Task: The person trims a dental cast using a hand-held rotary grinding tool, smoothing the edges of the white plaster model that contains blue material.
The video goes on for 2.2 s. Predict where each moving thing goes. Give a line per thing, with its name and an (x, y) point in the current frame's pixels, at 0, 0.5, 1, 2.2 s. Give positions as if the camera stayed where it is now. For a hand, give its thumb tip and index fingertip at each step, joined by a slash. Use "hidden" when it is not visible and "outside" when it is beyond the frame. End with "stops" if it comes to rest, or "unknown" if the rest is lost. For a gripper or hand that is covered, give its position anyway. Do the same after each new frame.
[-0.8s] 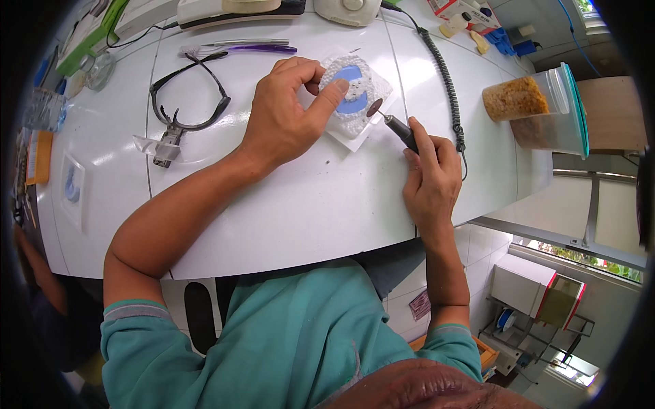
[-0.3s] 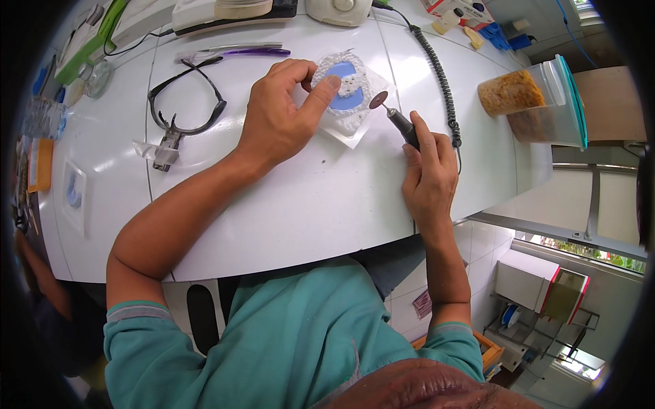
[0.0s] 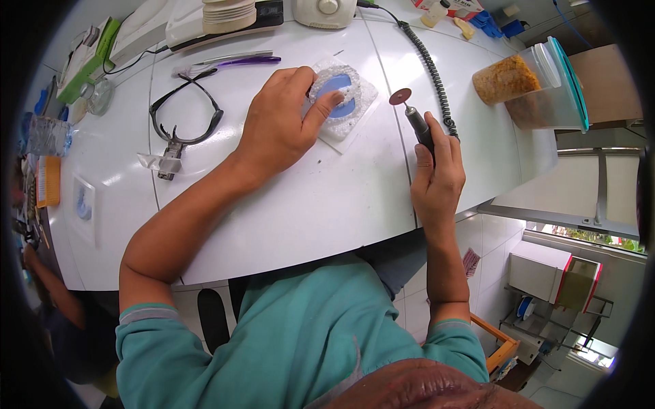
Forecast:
white plaster dental cast with blue material on a square plastic sheet: (336, 97) (336, 108) (342, 119) (344, 116)
black rotary grinding handpiece with disc: (421, 128) (420, 135) (408, 147) (399, 148)
left hand: (336, 93)/(317, 80) (333, 121)/(309, 95) (345, 118)/(303, 125) (344, 113)/(305, 126)
right hand: (421, 148)/(429, 114) (420, 153)/(428, 123) (414, 166)/(419, 138) (407, 168)/(412, 139)

